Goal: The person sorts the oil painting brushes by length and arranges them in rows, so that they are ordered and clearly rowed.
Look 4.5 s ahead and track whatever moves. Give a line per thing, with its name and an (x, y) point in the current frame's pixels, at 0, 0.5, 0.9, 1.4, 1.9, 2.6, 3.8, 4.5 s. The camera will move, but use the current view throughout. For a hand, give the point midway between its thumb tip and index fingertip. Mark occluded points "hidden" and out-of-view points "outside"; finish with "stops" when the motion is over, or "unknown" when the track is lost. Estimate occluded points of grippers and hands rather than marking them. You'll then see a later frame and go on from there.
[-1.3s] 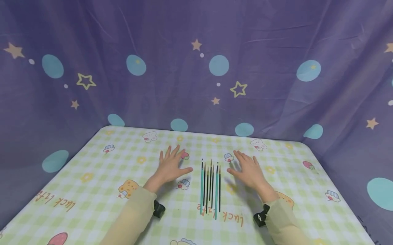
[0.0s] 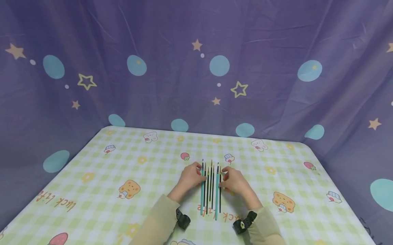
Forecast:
teal-handled paintbrush: (202, 188) (202, 188) (202, 187) (202, 187) (200, 187) (191, 177) (165, 159) (159, 157)
left hand: (199, 173) (200, 174) (199, 174) (199, 174) (198, 173) (189, 163) (162, 148) (157, 146)

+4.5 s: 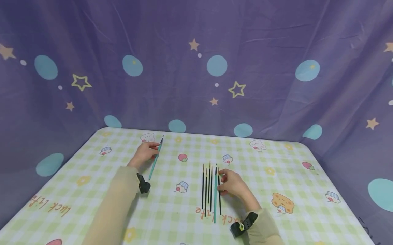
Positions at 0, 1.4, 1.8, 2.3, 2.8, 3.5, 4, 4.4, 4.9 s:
left hand: (155, 148) (154, 149) (154, 149) (152, 148) (153, 149) (172, 158) (185, 168) (195, 174) (199, 175)

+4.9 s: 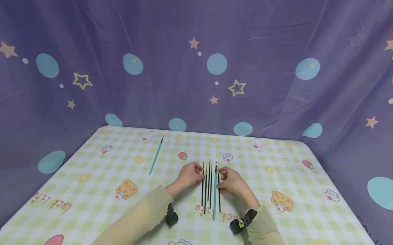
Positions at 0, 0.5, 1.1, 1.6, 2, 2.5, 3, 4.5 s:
dark-handled paintbrush: (203, 184) (201, 184) (201, 184) (199, 184) (197, 183) (196, 184) (185, 187) (145, 203)
left hand: (199, 173) (199, 174) (198, 174) (198, 174) (197, 172) (196, 171) (185, 174) (148, 188)

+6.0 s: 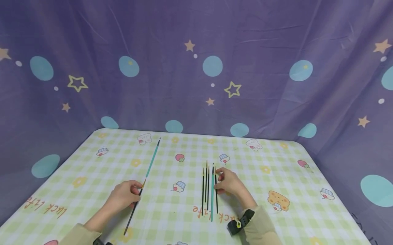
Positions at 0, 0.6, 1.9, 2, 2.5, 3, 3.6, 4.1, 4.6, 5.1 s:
left hand: (136, 193) (136, 191) (183, 178) (186, 178) (197, 178) (200, 181) (199, 181) (197, 181) stops

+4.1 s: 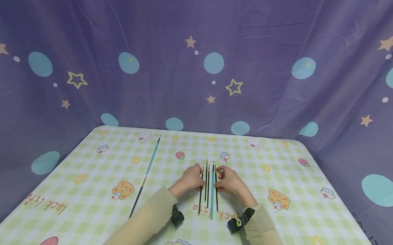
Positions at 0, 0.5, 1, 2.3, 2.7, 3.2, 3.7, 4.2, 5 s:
long dark green paintbrush: (201, 190) (199, 191) (197, 190) (172, 200) (159, 203) (146, 207) (143, 208) (142, 207) (140, 209)
left hand: (198, 179) (197, 179) (196, 177) (173, 185) (161, 187) (147, 190) (143, 191) stops

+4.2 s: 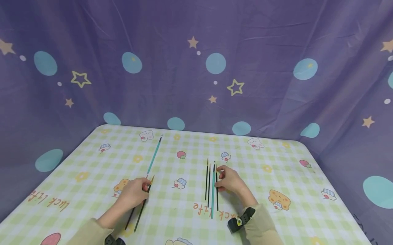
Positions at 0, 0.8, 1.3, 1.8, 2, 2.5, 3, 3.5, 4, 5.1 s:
long dark green paintbrush: (144, 203) (142, 205) (146, 194) stops
left hand: (143, 188) (145, 187) (163, 180) (180, 176) (186, 174) (200, 171) stops

